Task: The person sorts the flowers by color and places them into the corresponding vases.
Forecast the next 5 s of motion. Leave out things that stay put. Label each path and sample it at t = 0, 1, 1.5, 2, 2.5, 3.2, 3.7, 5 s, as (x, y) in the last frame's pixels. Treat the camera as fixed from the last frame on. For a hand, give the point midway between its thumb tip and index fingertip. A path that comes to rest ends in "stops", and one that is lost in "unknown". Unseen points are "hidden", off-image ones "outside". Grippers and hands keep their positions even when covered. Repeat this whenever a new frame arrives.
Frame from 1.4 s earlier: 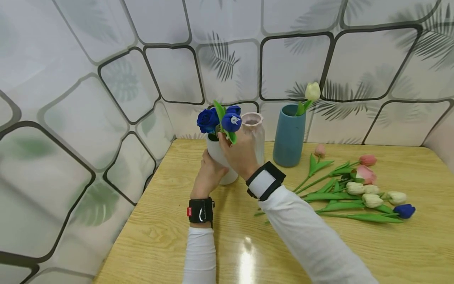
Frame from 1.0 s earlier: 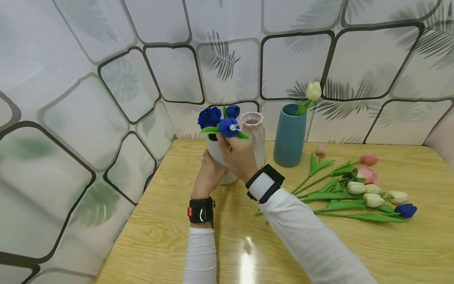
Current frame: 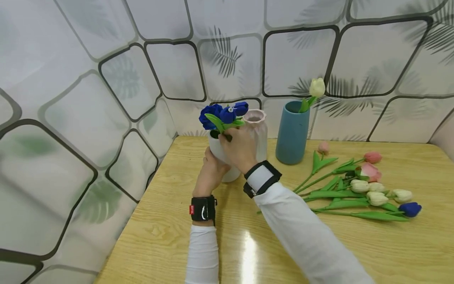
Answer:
pale pink tulip: (316, 169) (316, 169) (316, 169) (316, 169) (319, 170) (324, 174) (324, 170) (310, 168)
left hand: (219, 155) (220, 155) (220, 156) (220, 157) (219, 161) (222, 168) (229, 173) (249, 149)
right hand: (222, 135) (258, 168) (279, 183) (290, 188) (293, 192) (300, 192) (301, 186) (304, 172)

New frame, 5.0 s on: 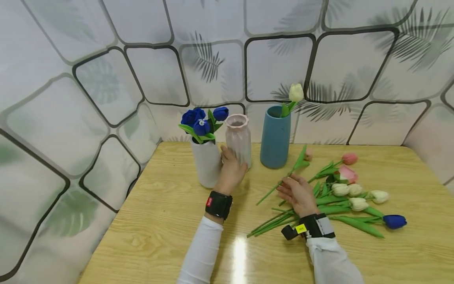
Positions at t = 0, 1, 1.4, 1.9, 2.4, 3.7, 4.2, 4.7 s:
pale pink tulip: (292, 171) (308, 168) (317, 174) (314, 178) (280, 158) (237, 119) stops
right hand: (287, 176) (283, 175) (275, 173) (271, 154) (251, 133) (253, 144) (275, 182) (283, 200)

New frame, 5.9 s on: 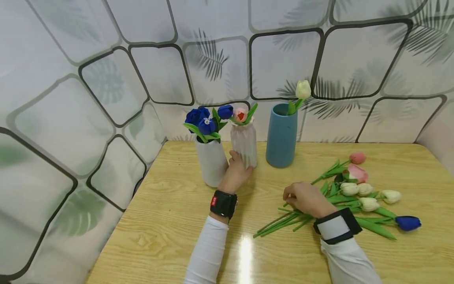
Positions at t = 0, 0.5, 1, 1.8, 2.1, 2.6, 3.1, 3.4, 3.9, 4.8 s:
deep pink tulip: (331, 171) (330, 172) (325, 169) (322, 167) (325, 168) (323, 169) (320, 170) (319, 170) (314, 168) (305, 214)
right hand: (284, 200) (285, 206) (279, 194) (280, 184) (284, 182) (288, 178) (292, 177) (291, 177) (289, 175) (273, 170)

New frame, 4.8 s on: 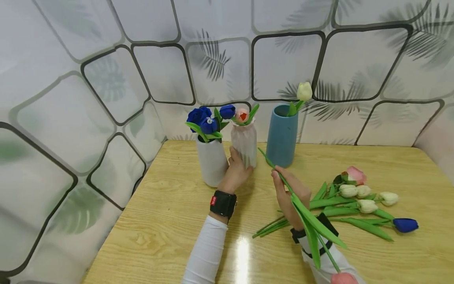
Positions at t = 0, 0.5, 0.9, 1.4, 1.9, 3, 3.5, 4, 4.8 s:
deep pink tulip: (305, 215) (298, 184) (290, 152) (280, 119) (279, 117) (259, 101) stops
plain blue tulip: (360, 222) (360, 222) (360, 222) (360, 222) (360, 222) (360, 222) (360, 222) (360, 222) (366, 214)
left hand: (241, 155) (240, 156) (241, 156) (240, 156) (240, 156) (242, 156) (246, 161) (252, 169) (252, 169)
right hand: (274, 170) (266, 141) (256, 126) (248, 122) (256, 128) (257, 151) (290, 177) (308, 192) (287, 205)

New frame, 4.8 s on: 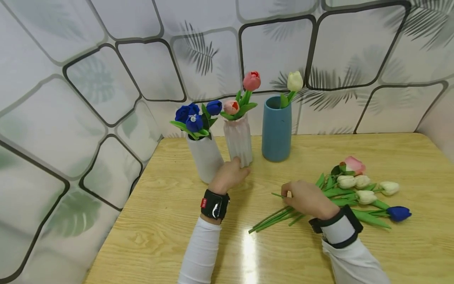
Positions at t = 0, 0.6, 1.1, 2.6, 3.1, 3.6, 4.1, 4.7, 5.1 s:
plain blue tulip: (356, 211) (345, 201) (345, 197) (346, 186) (347, 186) (346, 184) (341, 176) (343, 193) (306, 193)
left hand: (245, 165) (247, 165) (247, 166) (222, 173) (192, 160) (198, 154) stops
right hand: (282, 200) (286, 190) (285, 199) (292, 171) (310, 174) (315, 173) (301, 167) (286, 164) (246, 156)

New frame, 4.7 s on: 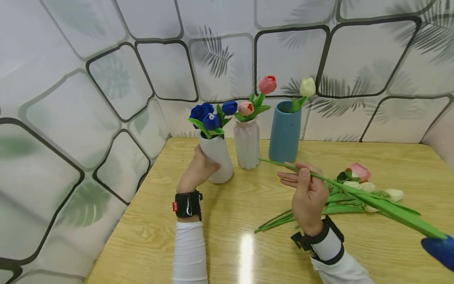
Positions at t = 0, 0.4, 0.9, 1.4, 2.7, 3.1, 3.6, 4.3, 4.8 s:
plain blue tulip: (355, 194) (319, 192) (273, 155) (242, 132) (234, 121) (228, 125) stops
left hand: (210, 152) (210, 152) (210, 152) (210, 152) (211, 151) (211, 152) (210, 160) (239, 178) (243, 175)
right hand: (298, 166) (259, 155) (225, 140) (212, 130) (212, 138) (216, 139) (247, 176) (322, 190) (314, 199)

